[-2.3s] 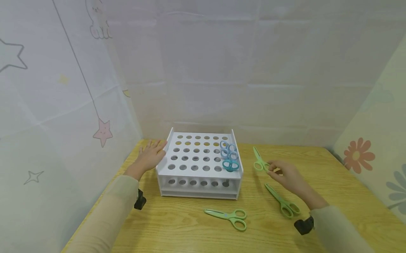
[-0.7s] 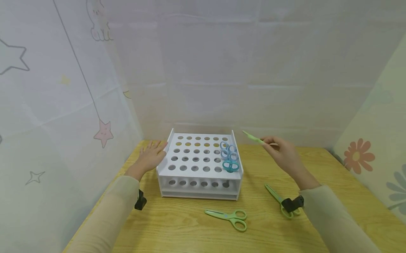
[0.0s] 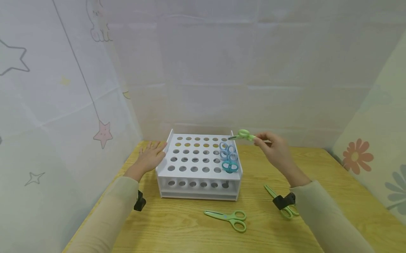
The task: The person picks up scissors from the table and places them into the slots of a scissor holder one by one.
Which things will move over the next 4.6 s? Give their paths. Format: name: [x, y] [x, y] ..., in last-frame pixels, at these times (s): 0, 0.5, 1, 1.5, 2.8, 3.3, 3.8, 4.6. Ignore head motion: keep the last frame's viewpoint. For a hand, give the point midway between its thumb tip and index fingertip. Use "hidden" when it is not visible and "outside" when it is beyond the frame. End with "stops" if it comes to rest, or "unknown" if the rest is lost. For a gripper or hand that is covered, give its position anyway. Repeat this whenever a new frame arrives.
light green scissors: [242, 136] [234, 140] [229, 143] [226, 146] [221, 156] [219, 159] [219, 163] [218, 167]
right hand: [259, 139] [252, 140] [246, 140] [242, 141] [234, 149] [231, 154] [228, 158] [227, 162]

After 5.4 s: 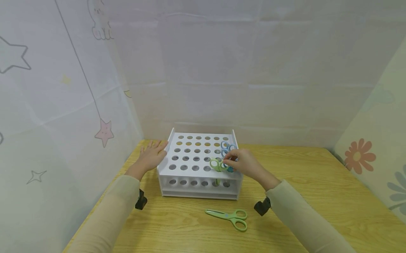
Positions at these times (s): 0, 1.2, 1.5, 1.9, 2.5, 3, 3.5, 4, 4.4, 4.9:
right hand: [228, 164] [238, 163] [242, 165] [244, 172] [247, 179] [249, 185] [248, 190] [247, 197] [248, 202] [248, 209]

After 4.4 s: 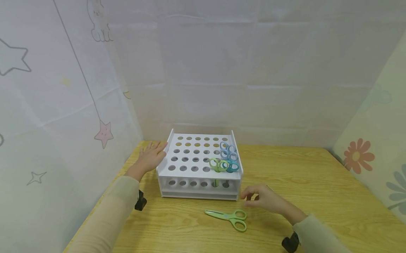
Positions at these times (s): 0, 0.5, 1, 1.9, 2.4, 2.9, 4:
light green scissors: [229, 217] [229, 217] [229, 217] [229, 217] [228, 217] [227, 214] [221, 191]
right hand: [247, 202] [247, 210] [248, 215] [247, 220] [247, 221] [245, 216] [241, 193]

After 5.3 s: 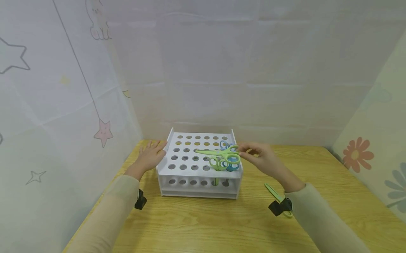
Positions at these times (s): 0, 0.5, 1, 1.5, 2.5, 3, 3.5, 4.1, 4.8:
light green scissors: [221, 153] [224, 142] [224, 134] [224, 132] [223, 137] [222, 139] [223, 143] [223, 144] [222, 147]
right hand: [244, 155] [245, 142] [245, 135] [243, 133] [238, 134] [237, 134] [236, 135] [235, 136] [232, 140]

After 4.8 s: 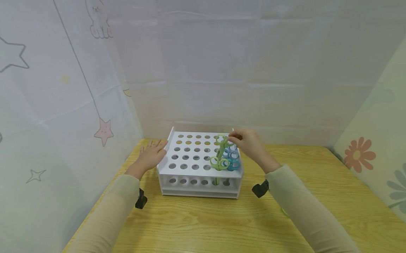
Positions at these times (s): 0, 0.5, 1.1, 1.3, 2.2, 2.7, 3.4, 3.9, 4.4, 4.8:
light green scissors: [223, 146] [221, 150] [219, 153] stops
right hand: [233, 140] [228, 144] [225, 150] [225, 151] [224, 154] [226, 151] [232, 146] [241, 142] [252, 142] [257, 143]

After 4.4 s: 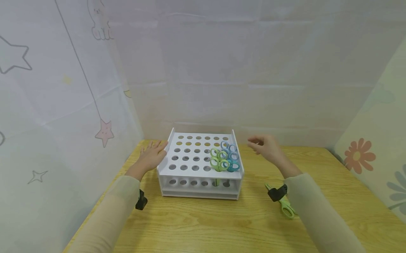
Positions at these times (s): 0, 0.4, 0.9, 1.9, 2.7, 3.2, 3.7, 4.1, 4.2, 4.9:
right hand: [252, 142] [258, 144] [266, 145] [280, 156] [285, 174] [286, 186] [286, 193] [287, 198] [288, 199] [292, 206]

